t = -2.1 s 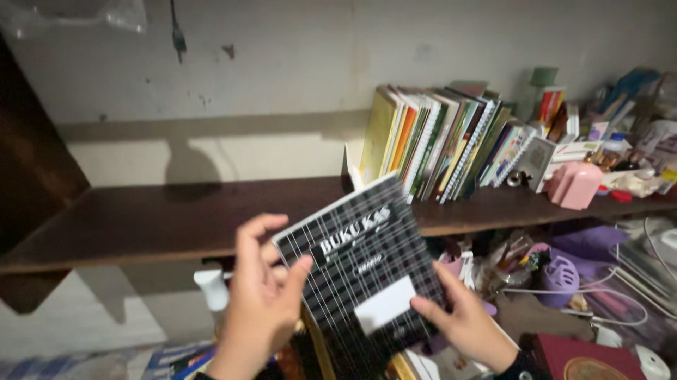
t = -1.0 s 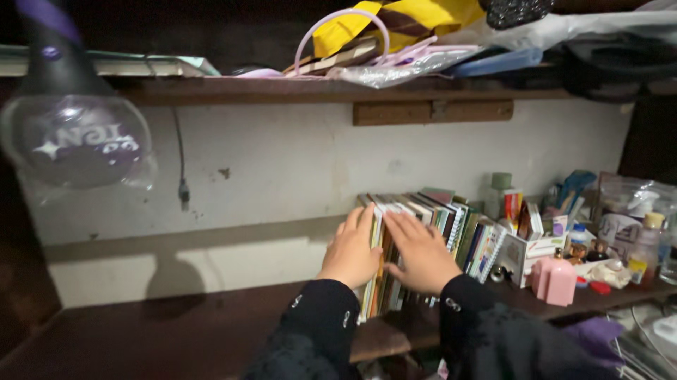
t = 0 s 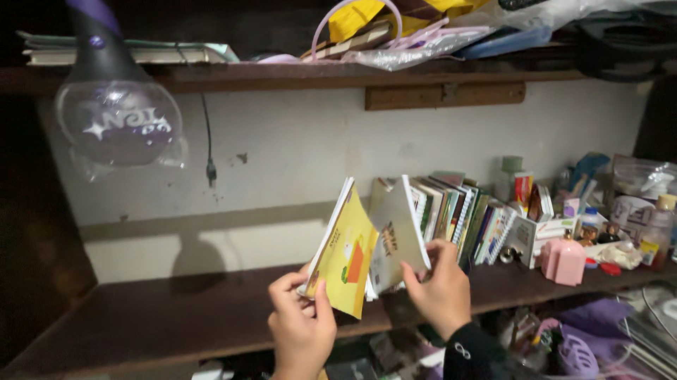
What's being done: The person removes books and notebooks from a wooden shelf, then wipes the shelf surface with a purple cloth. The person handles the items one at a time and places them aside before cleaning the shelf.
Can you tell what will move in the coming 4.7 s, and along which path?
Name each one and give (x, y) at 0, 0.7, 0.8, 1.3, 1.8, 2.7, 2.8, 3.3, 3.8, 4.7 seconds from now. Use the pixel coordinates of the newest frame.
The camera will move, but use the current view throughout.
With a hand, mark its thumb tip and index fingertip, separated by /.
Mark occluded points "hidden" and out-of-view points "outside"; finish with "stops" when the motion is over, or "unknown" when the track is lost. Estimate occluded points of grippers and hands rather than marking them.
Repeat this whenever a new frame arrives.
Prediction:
yellow Sweet Tea notebook: (344, 253) outside outside outside outside outside outside outside outside hidden
grey-white notebook with red and black picture: (397, 237) outside outside outside outside hidden hidden hidden hidden hidden
plain tan notebook: (378, 201) (378, 201) (378, 201) (378, 201) (378, 201) (380, 211) (377, 210) (331, 214) outside outside
orange squirrel notebook: (389, 247) (389, 247) (389, 247) (389, 247) (389, 247) (391, 217) (381, 217) (345, 229) outside outside
left hand: (324, 283)/(301, 273) outside outside outside outside (397, 222)/(390, 195) (388, 216)/(380, 194) (325, 251)/(308, 233) outside outside
right hand: (405, 267)/(431, 249) outside/(383, 377) outside outside outside (409, 238)/(410, 184) (408, 237)/(410, 184) (382, 252)/(398, 196) outside/(378, 378) outside

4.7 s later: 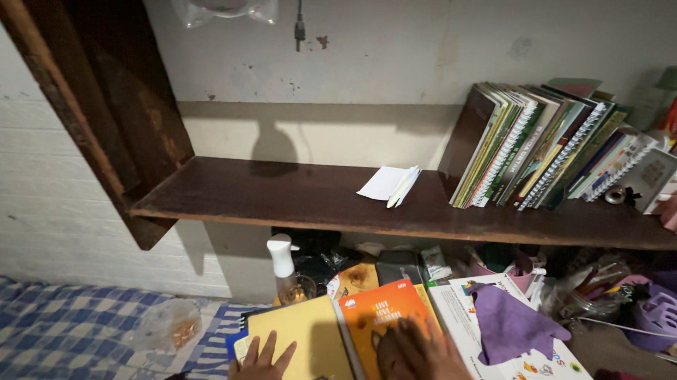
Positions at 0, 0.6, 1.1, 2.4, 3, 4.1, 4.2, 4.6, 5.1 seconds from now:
orange squirrel notebook: (388, 329) hidden hidden hidden hidden (396, 293) stops
brown and yellow Aisar book: (464, 142) (464, 142) (464, 142) (464, 142) (476, 138) (508, 103) (563, 110) outside (673, 297)
white and gold Aisar book: (477, 153) (477, 153) (477, 153) (477, 153) (477, 153) (584, 154) outside outside outside
left hand: (289, 371)/(294, 341) (490, 131)/(484, 89) (491, 135)/(491, 100) (496, 136)/(492, 102) (508, 128)/(507, 88) (461, 150)/(500, 120) (517, 157)/(543, 130) outside (644, 286)/(622, 233)
right hand: (395, 367)/(401, 323) (538, 140)/(558, 89) (498, 148)/(512, 86) (506, 146)/(510, 84) (512, 143)/(513, 85) (597, 190)/(631, 171) outside outside outside

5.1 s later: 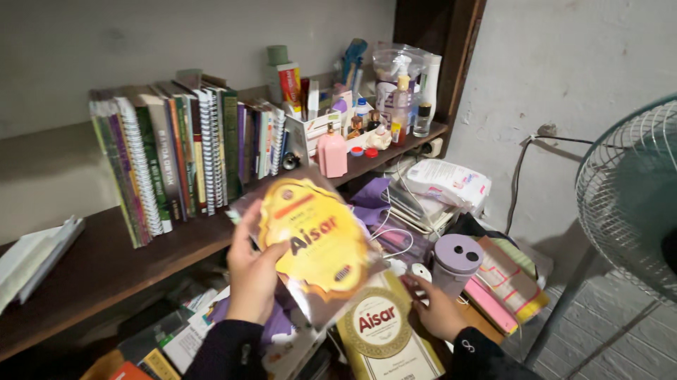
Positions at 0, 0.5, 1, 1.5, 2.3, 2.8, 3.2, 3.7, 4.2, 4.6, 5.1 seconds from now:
brown and yellow Aisar book: (312, 241) (379, 335) hidden hidden hidden hidden hidden hidden hidden hidden hidden
white and gold Aisar book: (383, 336) (361, 286) hidden hidden hidden hidden hidden hidden hidden hidden hidden
lime green Pongo notebook: (114, 174) (114, 174) (114, 174) (101, 160) (24, 204) outside outside outside hidden hidden hidden
blue and gold Iqro book with cream back: (121, 174) (121, 174) hidden hidden outside outside outside outside hidden hidden hidden
green Iqro book with cream back: hidden hidden hidden hidden hidden (30, 178) (30, 178) (30, 178) (30, 178) (30, 178) (45, 162)
left hand: (287, 247)/(262, 208) (348, 337)/(340, 285) (104, 157)/(70, 105) (53, 146)/(17, 98) outside outside outside outside outside (57, 140)/(17, 74) (62, 119)/(18, 91)
right hand: (415, 306)/(411, 275) (409, 307)/(405, 281) (178, 202)/(152, 147) (71, 156)/(44, 88) (2, 199)/outside (65, 325)/(54, 289) outside outside (33, 214)/(10, 144) (88, 160)/(50, 82) (92, 155)/(55, 87)

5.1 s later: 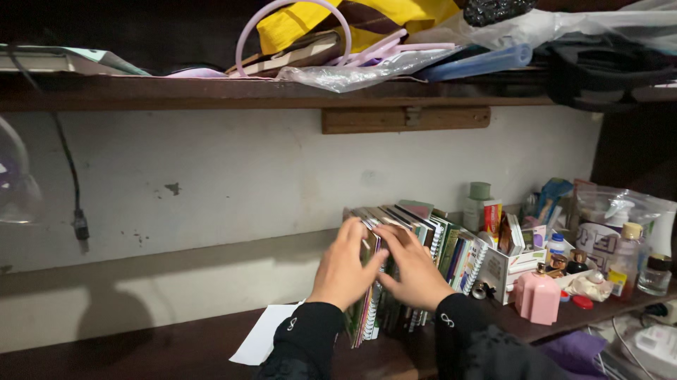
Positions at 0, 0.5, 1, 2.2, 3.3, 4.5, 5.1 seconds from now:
green Iqro book with cream back: (360, 280) (355, 286) (354, 279) (296, 285) outside hidden hidden
purple and magenta book: hidden hidden hidden (354, 286) outside hidden hidden
purple Pelita Modul B. Arab book: hidden hidden hidden hidden (356, 277) (361, 272) (348, 266)
left hand: (382, 253)/(364, 232) (374, 252)/(371, 226) (376, 252)/(360, 228) (291, 262)/(278, 259) outside (380, 259)/(375, 223) (348, 260)/(348, 222)
right hand: (380, 276)/(376, 228) (380, 281)/(376, 227) (382, 280)/(376, 225) (360, 300)/(380, 258) outside (381, 273)/(384, 216) (375, 276)/(377, 225)

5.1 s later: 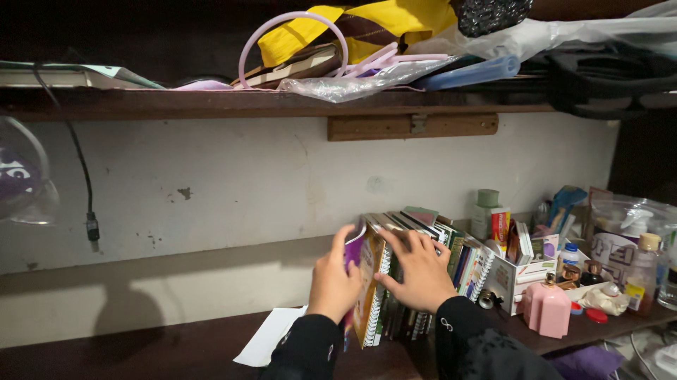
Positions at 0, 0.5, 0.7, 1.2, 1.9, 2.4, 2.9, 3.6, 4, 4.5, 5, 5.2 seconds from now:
purple Pelita Modul B. Arab book: (352, 269) (325, 304) (230, 376) outside outside outside outside outside hidden hidden hidden hidden
yellow Buku Iqro book: (368, 290) (383, 292) (384, 344) outside hidden hidden outside stops
white floral spiral notebook: (378, 296) (378, 296) (378, 296) (378, 296) (378, 296) (378, 296) (378, 296) (378, 296) (378, 296) (379, 283) (334, 290) (316, 298)
dark green paperback: (391, 288) (391, 288) (391, 288) (391, 288) (391, 288) (391, 288) (391, 288) (391, 288) (391, 288) (391, 288) (384, 279) (393, 274)
left hand: (352, 262)/(352, 226) (304, 317)/(300, 294) outside outside outside outside outside outside (345, 358)/(345, 307) (394, 272)/(384, 232) (329, 290)/(309, 264) (300, 321)/(275, 291)
right hand: (378, 278)/(380, 230) (396, 307)/(416, 283) (430, 346)/(443, 312) outside outside outside outside outside (395, 349)/(389, 323) (401, 286)/(401, 227) (390, 279)/(418, 253) (405, 292)/(435, 267)

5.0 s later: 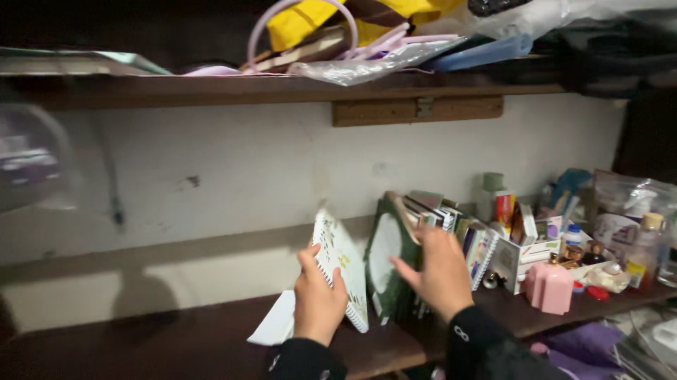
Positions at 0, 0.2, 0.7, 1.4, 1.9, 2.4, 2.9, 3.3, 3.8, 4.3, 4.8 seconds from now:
white floral spiral notebook: (341, 269) (325, 275) outside outside hidden hidden hidden hidden hidden hidden hidden
dark green paperback: (389, 259) (398, 254) outside outside hidden hidden hidden outside outside hidden hidden
paperback with heart illustration and black back: hidden hidden (384, 259) (384, 259) (384, 259) (392, 247) (350, 272) outside outside outside hidden
dark navy book: hidden hidden (410, 263) (410, 263) (410, 263) (410, 263) (408, 250) (366, 353) outside outside hidden
left hand: (337, 269)/(317, 245) (310, 297)/(286, 269) outside outside (355, 288)/(355, 263) (408, 249)/(390, 213) (339, 285)/(313, 262) outside outside outside (399, 262)/(396, 233)
right hand: (395, 259)/(423, 234) (409, 271)/(439, 247) outside outside (426, 281)/(428, 234) (418, 264)/(420, 211) (410, 268)/(432, 247) (402, 375)/(401, 340) outside outside (438, 259)/(439, 219)

